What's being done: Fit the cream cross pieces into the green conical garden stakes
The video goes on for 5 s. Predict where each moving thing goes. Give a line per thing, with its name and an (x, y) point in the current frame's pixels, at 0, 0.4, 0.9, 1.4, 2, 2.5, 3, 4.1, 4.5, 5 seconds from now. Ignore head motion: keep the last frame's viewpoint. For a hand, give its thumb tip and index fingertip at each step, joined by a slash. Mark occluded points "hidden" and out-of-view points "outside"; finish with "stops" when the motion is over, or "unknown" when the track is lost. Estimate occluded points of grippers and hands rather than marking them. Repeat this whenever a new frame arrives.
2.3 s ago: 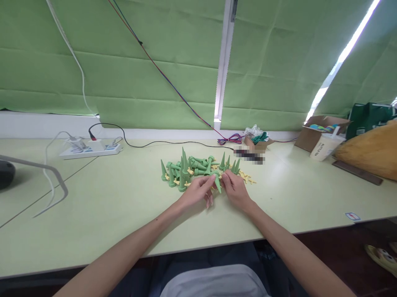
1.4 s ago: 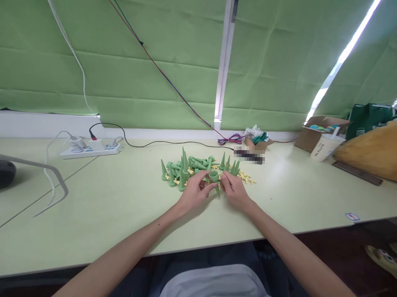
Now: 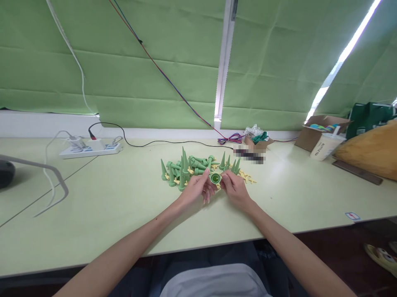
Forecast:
left hand: (211, 169)/(216, 192) (215, 173)/(219, 190) (217, 177)/(216, 189) (220, 184)/(215, 188) (219, 185)/(215, 183) (219, 188)/(215, 182) (216, 184)/(217, 181) (220, 187)/(215, 180) (217, 187)/(216, 182) (215, 175)/(213, 188)

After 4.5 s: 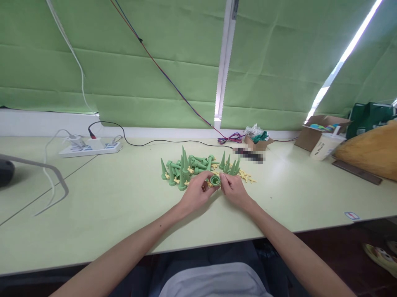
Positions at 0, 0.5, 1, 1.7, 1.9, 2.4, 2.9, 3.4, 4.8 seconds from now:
left hand: (218, 186)/(216, 181) (215, 174)/(214, 187) (220, 182)/(215, 189) (218, 185)/(216, 179) (218, 183)/(217, 176) (215, 173)/(219, 188) (220, 178)/(215, 186) (220, 182)/(214, 186) (215, 178)/(213, 182)

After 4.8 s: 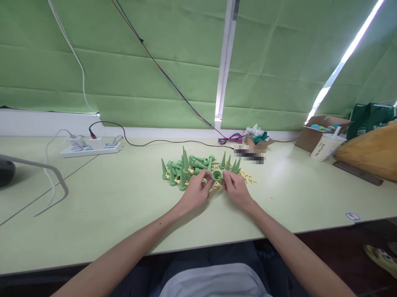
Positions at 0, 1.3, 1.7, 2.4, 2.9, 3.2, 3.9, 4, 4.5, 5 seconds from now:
green conical garden stake: (217, 176) (215, 179) (217, 177) (219, 182) (218, 185) (217, 184) (215, 177) stops

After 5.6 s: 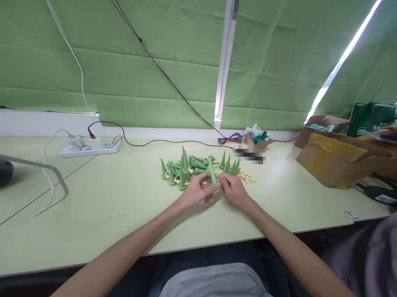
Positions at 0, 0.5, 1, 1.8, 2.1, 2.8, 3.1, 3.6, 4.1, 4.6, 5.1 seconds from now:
left hand: (222, 187)/(218, 184) (221, 188)/(218, 181) (218, 185)/(215, 178) (215, 175)/(213, 184) (217, 174)/(217, 190) (220, 185)/(213, 187) (219, 184)/(214, 183) (219, 182)/(213, 186) (214, 173)/(219, 189) (214, 173)/(218, 186) (218, 178)/(216, 186)
right hand: (219, 176)/(223, 187) (220, 175)/(227, 189) (219, 175)/(224, 185) (225, 170)/(227, 182) (223, 173)/(225, 183) (222, 175)/(228, 186) (222, 175)/(227, 186) (223, 173)/(226, 184) (222, 174)/(224, 185) stops

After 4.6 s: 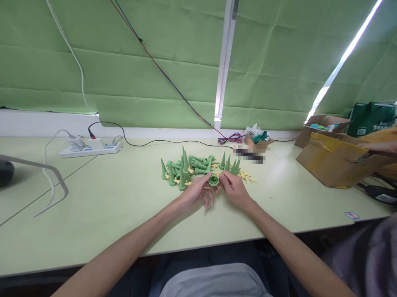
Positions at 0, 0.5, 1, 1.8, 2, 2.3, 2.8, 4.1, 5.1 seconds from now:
left hand: (214, 173)/(218, 186) (218, 178)/(216, 186) (221, 186)/(217, 186) (222, 186)/(218, 187) (220, 186)/(212, 189) (218, 187)/(216, 188) (216, 178)/(213, 183) (220, 185)/(215, 178) (212, 171)/(216, 189)

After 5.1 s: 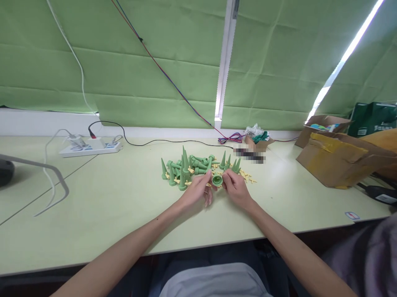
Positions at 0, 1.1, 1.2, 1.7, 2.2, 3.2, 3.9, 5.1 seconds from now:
left hand: (213, 171)/(216, 189) (220, 184)/(215, 185) (218, 184)/(215, 184) (216, 181)/(215, 182) (213, 175)/(213, 186) (219, 178)/(214, 189) (218, 184)/(215, 178) (217, 178)/(216, 185)

